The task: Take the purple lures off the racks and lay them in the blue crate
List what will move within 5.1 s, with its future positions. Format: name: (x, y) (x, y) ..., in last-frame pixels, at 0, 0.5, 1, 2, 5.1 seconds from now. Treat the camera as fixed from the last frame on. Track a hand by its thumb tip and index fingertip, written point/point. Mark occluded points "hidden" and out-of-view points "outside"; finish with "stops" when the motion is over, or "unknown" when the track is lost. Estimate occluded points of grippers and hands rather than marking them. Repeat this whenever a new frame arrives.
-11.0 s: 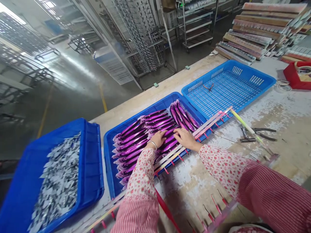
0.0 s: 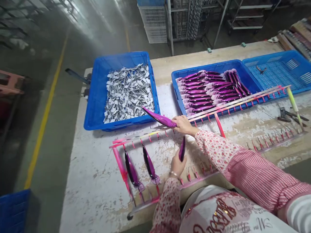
purple lure: (160, 118) (163, 115) (168, 152) (158, 114) hidden
purple lure: (182, 150) (168, 167) (145, 193) (165, 109) hidden
purple lure: (149, 164) (149, 164) (149, 164) (151, 158) (208, 76)
right hand: (170, 127)/(171, 124) (173, 125)/(172, 122) (175, 171)/(175, 167) (169, 127)/(174, 125) unknown

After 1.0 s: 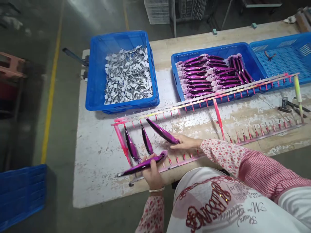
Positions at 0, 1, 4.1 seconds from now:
purple lure: (163, 133) (155, 98) hidden
purple lure: (142, 166) (163, 94) hidden
purple lure: (147, 140) (148, 139) (210, 61)
left hand: (153, 159)/(148, 155) (154, 140)/(152, 139) (215, 67)/(213, 67)
right hand: (169, 149)/(170, 147) (166, 111)/(171, 110) unknown

